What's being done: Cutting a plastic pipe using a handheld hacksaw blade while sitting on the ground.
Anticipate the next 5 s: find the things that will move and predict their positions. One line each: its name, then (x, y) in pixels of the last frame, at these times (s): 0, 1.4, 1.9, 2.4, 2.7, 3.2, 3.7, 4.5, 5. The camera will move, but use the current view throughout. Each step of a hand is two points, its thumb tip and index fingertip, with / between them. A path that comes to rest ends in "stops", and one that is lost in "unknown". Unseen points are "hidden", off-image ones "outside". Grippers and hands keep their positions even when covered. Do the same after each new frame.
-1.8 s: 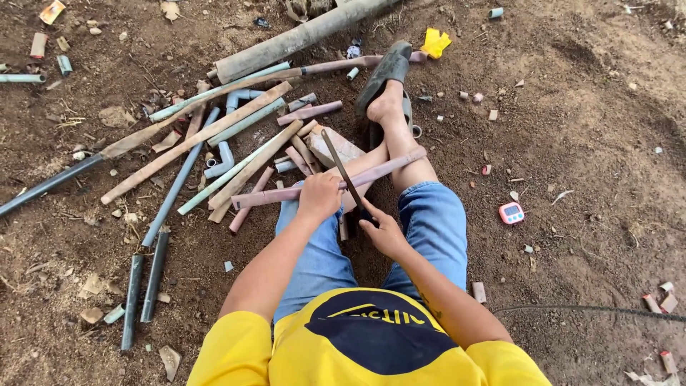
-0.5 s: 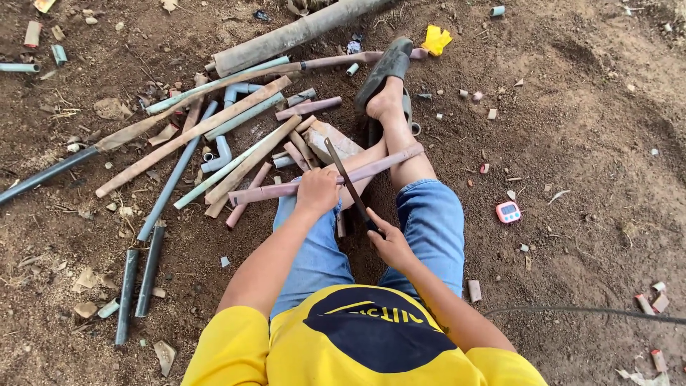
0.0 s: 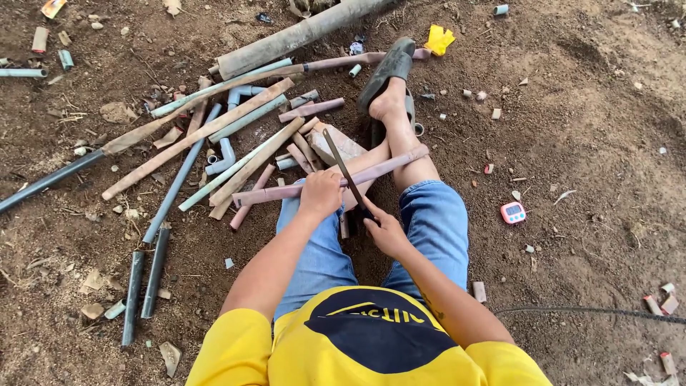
hacksaw blade with black handle: (348, 180) (350, 182) (354, 186) (357, 188) (349, 175) (351, 175) (351, 176) (358, 190) (359, 192)
right hand: (369, 220)/(365, 198) (371, 222)/(366, 200) (375, 226)/(371, 204) (378, 230)/(373, 208) (368, 214)/(365, 191) (369, 213)/(365, 190) (368, 211)/(365, 190) (385, 233)/(379, 211) (384, 237)/(377, 214)

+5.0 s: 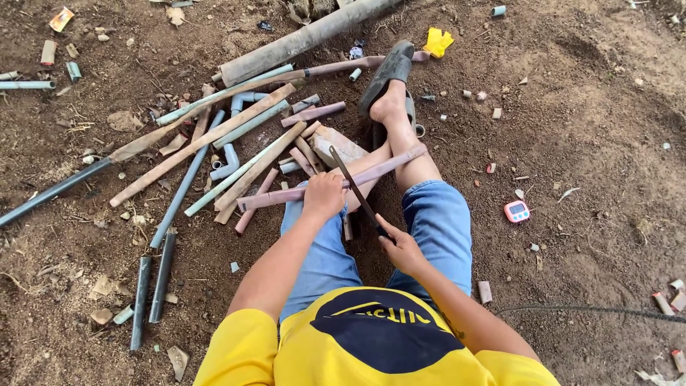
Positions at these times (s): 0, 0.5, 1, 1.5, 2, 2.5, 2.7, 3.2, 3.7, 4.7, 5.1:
hacksaw blade with black handle: (359, 194) (352, 182) (350, 180) (354, 187) (361, 200) (357, 195) (357, 194) (360, 200) (361, 199) (356, 178) (360, 185)
long pink plastic pipe: (334, 184) (336, 183) (335, 185) (332, 186) (334, 187) (335, 187) (334, 187) (335, 186) (335, 183) (349, 187) (347, 191)
right hand: (384, 238)/(377, 216) (376, 224)/(370, 203) (371, 219)/(366, 198) (382, 229)/(375, 208) (386, 242)/(378, 219) (383, 239)/(376, 217) (382, 237)/(375, 215) (382, 246)/(378, 221) (386, 250)/(381, 220) (382, 221)/(376, 199) (387, 234)/(387, 206)

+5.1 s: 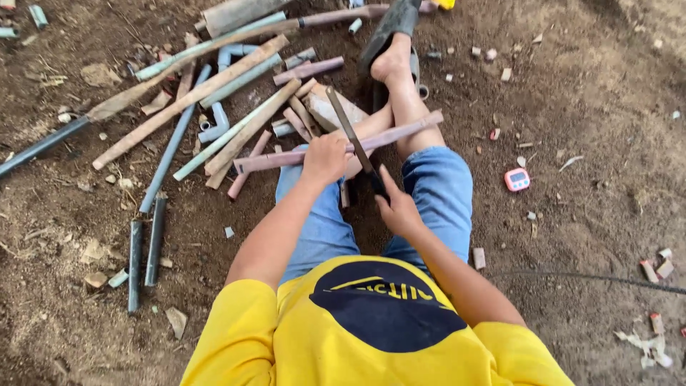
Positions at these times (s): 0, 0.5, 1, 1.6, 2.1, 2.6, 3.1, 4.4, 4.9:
hacksaw blade with black handle: (356, 144) (369, 152) (361, 147) (357, 142) (359, 144) (357, 143) (352, 143) (362, 165) (360, 165)
right hand: (383, 196)/(384, 167) (386, 209)/(391, 182) (387, 199)/(380, 183) (385, 197)/(379, 169) (381, 188)/(374, 159) (384, 198)/(379, 167) (379, 190)/(372, 165) (389, 215)/(384, 189) (384, 216)/(380, 188)

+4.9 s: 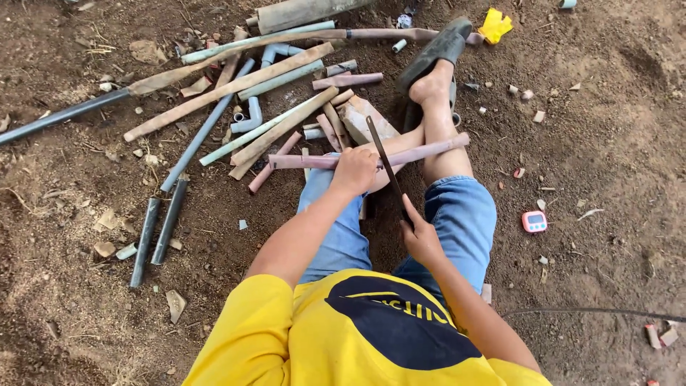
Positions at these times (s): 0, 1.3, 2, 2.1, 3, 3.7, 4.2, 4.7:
hacksaw blade with black handle: (388, 169) (387, 149) (385, 152) (389, 162) (384, 158) (382, 163) stops
right hand: (406, 223)/(405, 195) (400, 205)/(399, 174) (400, 208)/(399, 178) (405, 218)/(404, 188) (392, 207)/(399, 179) (399, 223)/(393, 219) (405, 215)/(401, 207) (407, 220)/(404, 204)

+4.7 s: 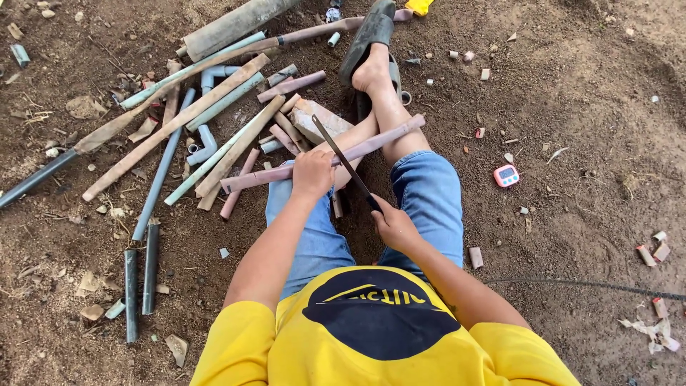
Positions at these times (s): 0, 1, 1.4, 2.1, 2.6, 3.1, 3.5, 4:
hacksaw blade with black handle: (345, 163) (339, 154) (348, 167) (335, 146) (341, 154) (345, 162) stops
right hand: (378, 211)/(372, 196) (371, 202)/(366, 180) (381, 215)/(376, 194) (367, 194)/(363, 183) (373, 202)/(368, 192) (378, 211)/(372, 204) (373, 209)/(369, 203) (372, 212)/(369, 206)

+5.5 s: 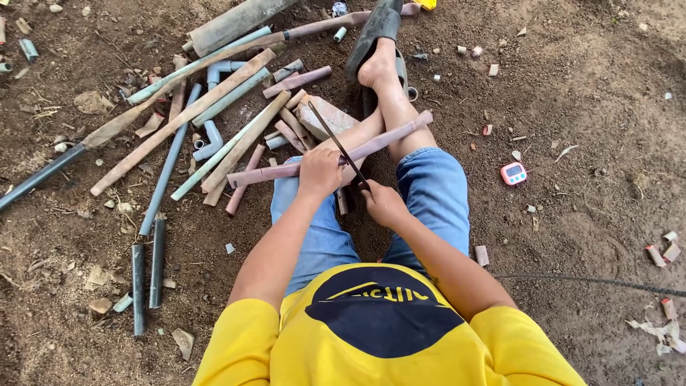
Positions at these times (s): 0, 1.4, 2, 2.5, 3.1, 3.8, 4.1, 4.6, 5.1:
hacksaw blade with black handle: (339, 146) (356, 166) (355, 167) (350, 160) (349, 162) (348, 157) (345, 156) (341, 151) (341, 147)
right hand: (366, 190)/(363, 189) (380, 208)/(376, 211) (378, 210)/(373, 212) (373, 203)/(373, 204) (373, 204)/(371, 207) (371, 202)/(368, 205) (369, 202)/(369, 202) (365, 197)/(363, 198) (364, 194)/(362, 192)

